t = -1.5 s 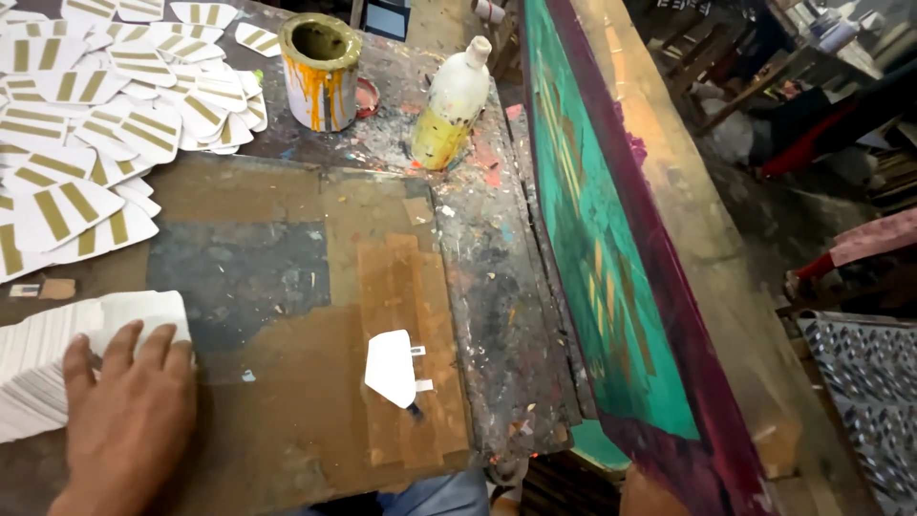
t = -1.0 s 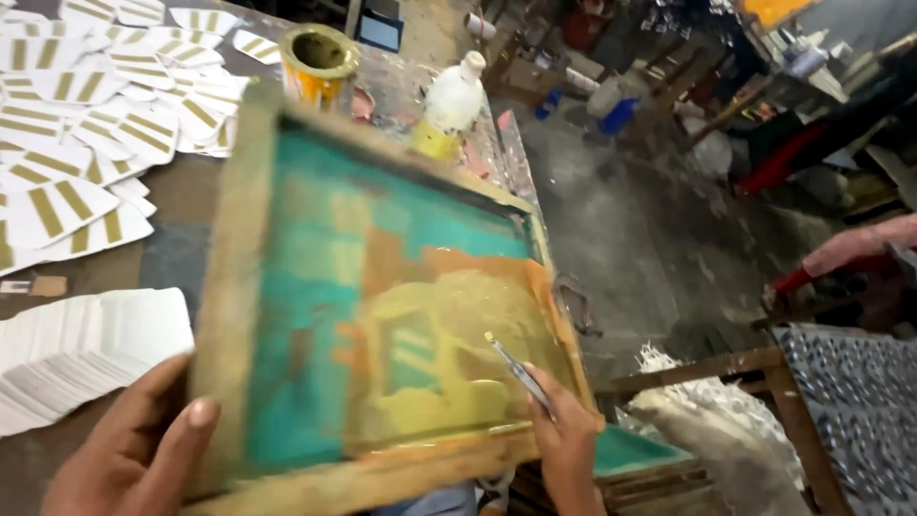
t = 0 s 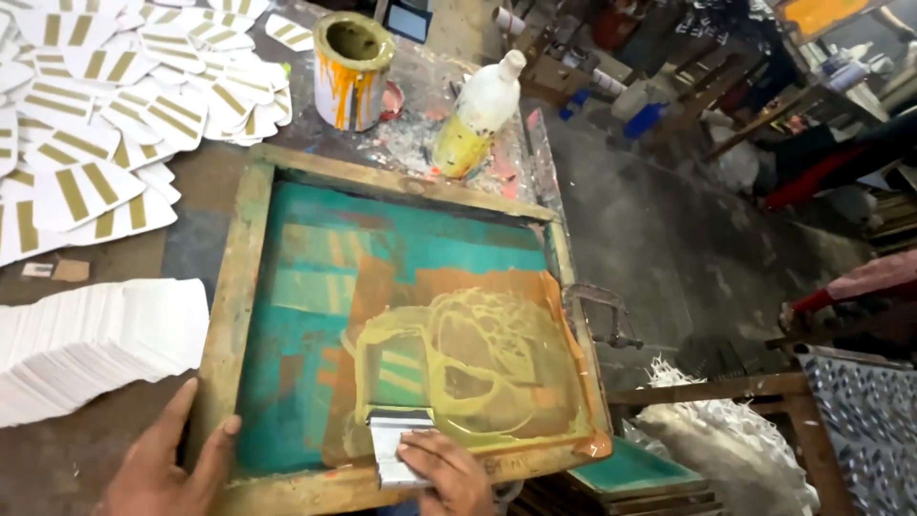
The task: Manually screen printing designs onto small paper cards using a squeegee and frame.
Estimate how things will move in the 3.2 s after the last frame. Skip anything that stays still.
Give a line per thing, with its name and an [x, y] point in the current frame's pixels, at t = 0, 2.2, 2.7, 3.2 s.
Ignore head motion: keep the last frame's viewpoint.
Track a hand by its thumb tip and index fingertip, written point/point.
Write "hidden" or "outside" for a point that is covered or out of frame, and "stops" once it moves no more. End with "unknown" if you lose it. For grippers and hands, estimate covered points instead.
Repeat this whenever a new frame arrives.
wooden screen printing frame with green mesh: [401, 333] hidden [411, 316] [411, 316]
small squeegee: [403, 444] hidden [498, 406] [410, 359]
left hand: [234, 430]/[190, 384] [473, 473]/[454, 387] [195, 365]/[208, 334] [238, 391]/[197, 345]

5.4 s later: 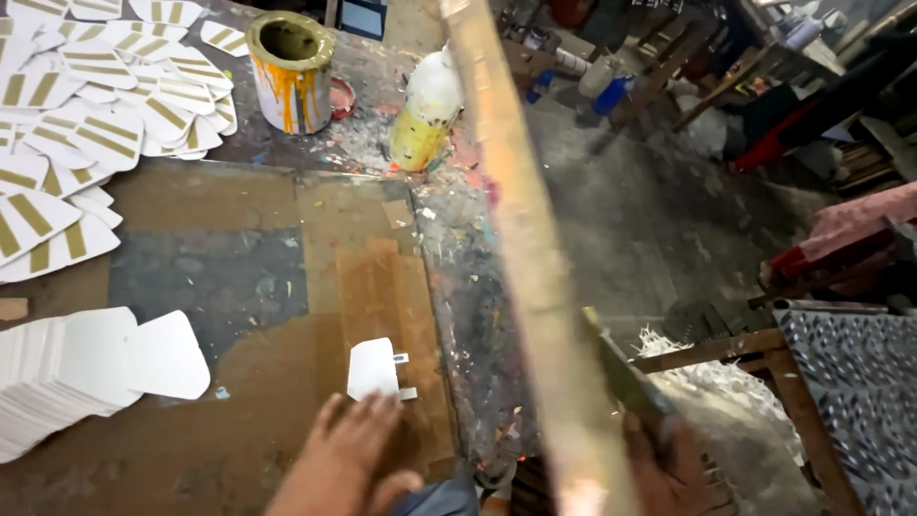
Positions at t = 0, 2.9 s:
white paper card: [169, 355] [372, 376]
left hand: [413, 474]/[386, 391] [427, 492]/[394, 403]

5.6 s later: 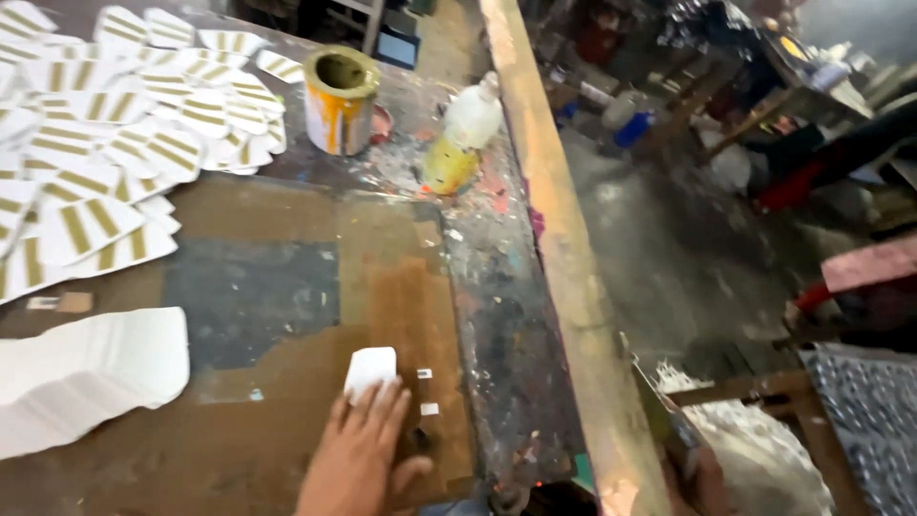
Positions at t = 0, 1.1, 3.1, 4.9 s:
wooden screen printing frame with green mesh: [573, 272] [381, 373] [634, 346] [493, 304]
small squeegee: [663, 409] [387, 456] outside [600, 436]
white paper card: hidden hidden [415, 357] [420, 437]
left hand: [427, 464]/[397, 394] [207, 452]/[166, 413] [437, 478]/[433, 402] [375, 483]/[352, 385]
right hand: [670, 487]/[684, 447] [419, 481]/[396, 452] outside [612, 475]/[631, 452]

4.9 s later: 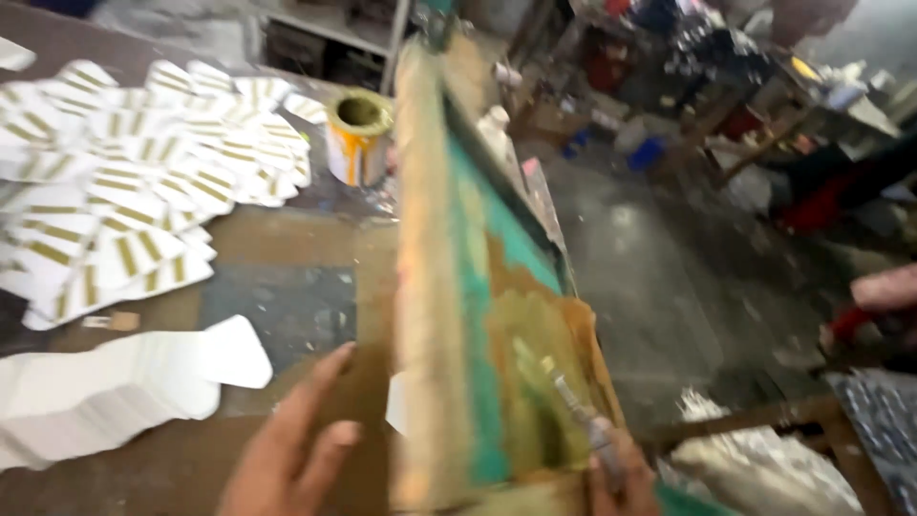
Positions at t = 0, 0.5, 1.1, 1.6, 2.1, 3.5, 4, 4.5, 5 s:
wooden screen printing frame with green mesh: [480, 301] [405, 346] [400, 348] [408, 356] [418, 372] hidden [569, 267] [542, 295] [419, 368]
small squeegee: [585, 419] [528, 401] [481, 386] [460, 403] [422, 434] hidden [676, 401] [653, 400] [431, 468]
white paper card: [397, 403] hidden hidden hidden hidden [419, 399] hidden hidden hidden
white paper card: [235, 353] [235, 353] [235, 353] [235, 353] [235, 353] [235, 353] [355, 362] [435, 388] hidden
left hand: [355, 437]/[340, 362] [213, 408]/[230, 383] [234, 399]/[235, 379] [232, 420]/[227, 398] [265, 462]/[223, 423] [395, 362]/[390, 355] [408, 428]/[374, 368] [450, 460]/[424, 390] [264, 441]/[223, 409]

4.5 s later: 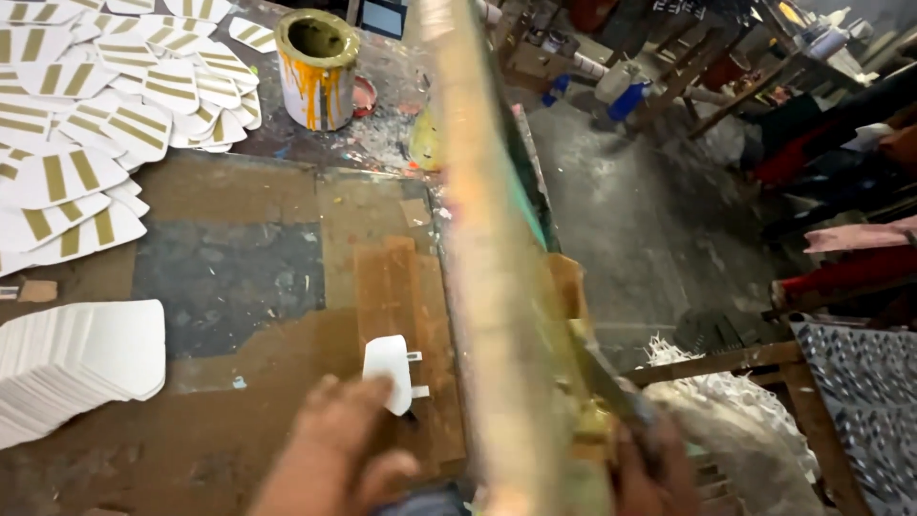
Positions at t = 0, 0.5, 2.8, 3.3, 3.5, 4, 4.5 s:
wooden screen printing frame with green mesh: [509, 272] [371, 348] hidden hidden hidden [538, 266] [355, 347]
small squeegee: [619, 390] [379, 461] hidden hidden hidden [637, 388] [497, 424]
white paper card: hidden hidden [245, 364] [288, 363] [329, 377] [363, 379] hidden
left hand: [398, 461]/[371, 381] [185, 437]/[135, 400] [250, 404]/[265, 364] [291, 417]/[281, 372] [379, 451]/[350, 378] [404, 499]/[384, 410] [135, 434]/[138, 403]
right hand: [606, 487]/[613, 462] [413, 481]/[391, 458] unknown

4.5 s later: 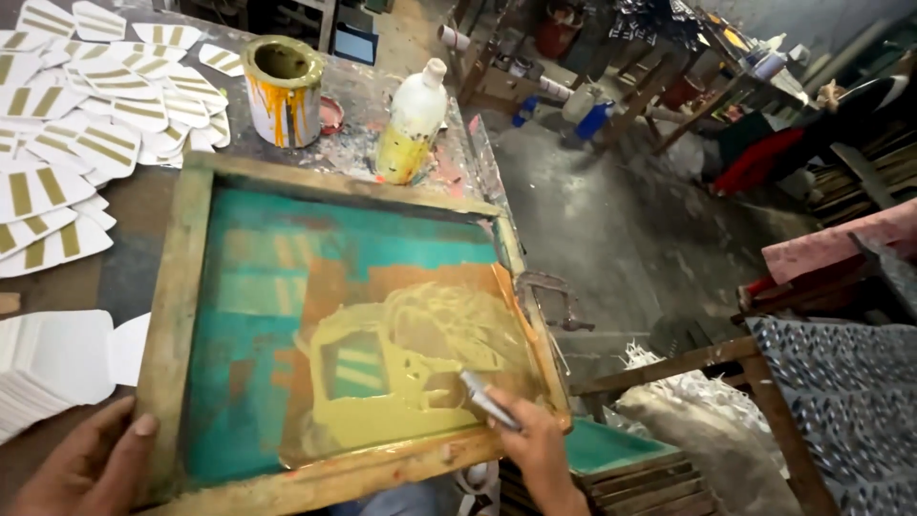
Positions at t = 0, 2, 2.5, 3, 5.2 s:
wooden screen printing frame with green mesh: [351, 337] hidden hidden [491, 272] hidden
small squeegee: [487, 401] hidden hidden [593, 394] hidden
white paper card: [130, 348] [130, 348] [270, 361] [343, 376] [343, 376]
white paper card: hidden hidden hidden [43, 357] [3, 352]
left hand: [145, 426]/[146, 401] [238, 335]/[238, 320] [339, 435]/[297, 364] [347, 453]/[321, 382] [130, 365]/[53, 335]

